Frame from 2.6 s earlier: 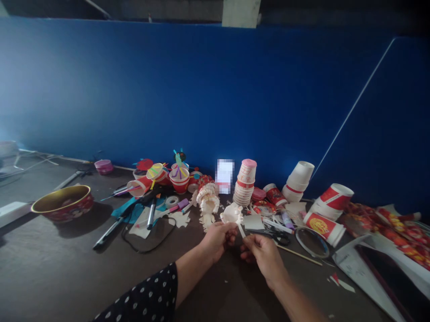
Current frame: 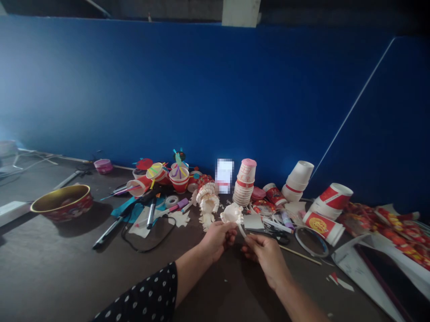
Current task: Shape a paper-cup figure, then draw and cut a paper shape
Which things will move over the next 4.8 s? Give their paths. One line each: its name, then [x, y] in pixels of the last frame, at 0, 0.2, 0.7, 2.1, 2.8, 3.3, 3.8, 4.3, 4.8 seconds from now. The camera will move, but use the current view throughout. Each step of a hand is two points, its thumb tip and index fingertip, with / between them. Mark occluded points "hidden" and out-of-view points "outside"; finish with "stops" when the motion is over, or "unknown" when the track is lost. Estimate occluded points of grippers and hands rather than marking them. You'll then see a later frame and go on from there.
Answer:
right hand: [244, 236]/[243, 238] [243, 238]/[242, 234] [243, 239]/[242, 239] [242, 240]/[241, 240] [242, 238]/[244, 246] [243, 237]/[245, 246] stops

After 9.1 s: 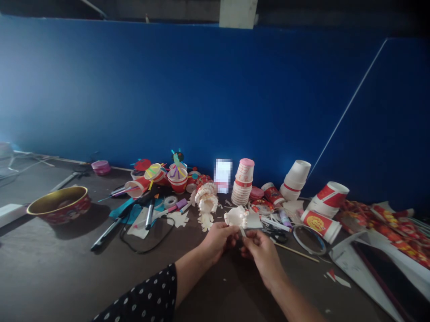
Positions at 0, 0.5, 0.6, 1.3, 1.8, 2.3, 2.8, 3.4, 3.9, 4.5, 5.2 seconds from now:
left hand: [239, 227]/[238, 233] [240, 227]/[237, 234] [240, 227]/[237, 235] [242, 229]/[239, 237] [243, 231]/[239, 238] [243, 232]/[240, 238] [242, 232]/[241, 238] [243, 234]/[242, 237] [247, 234]/[243, 237] [241, 234]/[238, 235] [243, 231]/[241, 237]

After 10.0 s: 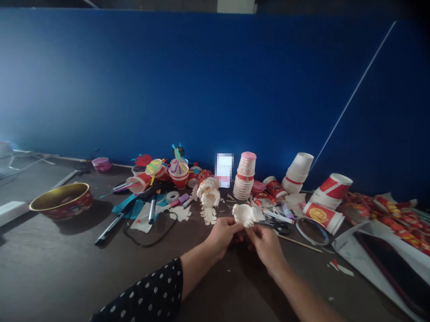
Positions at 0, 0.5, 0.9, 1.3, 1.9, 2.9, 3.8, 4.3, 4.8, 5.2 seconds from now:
white cut paper-cup figure with curled strips: [245, 216] [245, 217] [240, 213] [238, 211] [236, 209] [235, 208] [237, 210] stops
left hand: [247, 223]/[245, 231] [246, 224]/[242, 235] [242, 220]/[240, 229] [241, 217]/[239, 228] stops
right hand: [246, 225]/[245, 237] [248, 223]/[246, 241] [244, 228]/[242, 233] [244, 232]/[240, 227] [245, 234]/[239, 230] [245, 232]/[242, 233] [245, 227]/[246, 240] [245, 227]/[247, 241] [245, 228]/[244, 239] [245, 227]/[243, 234]

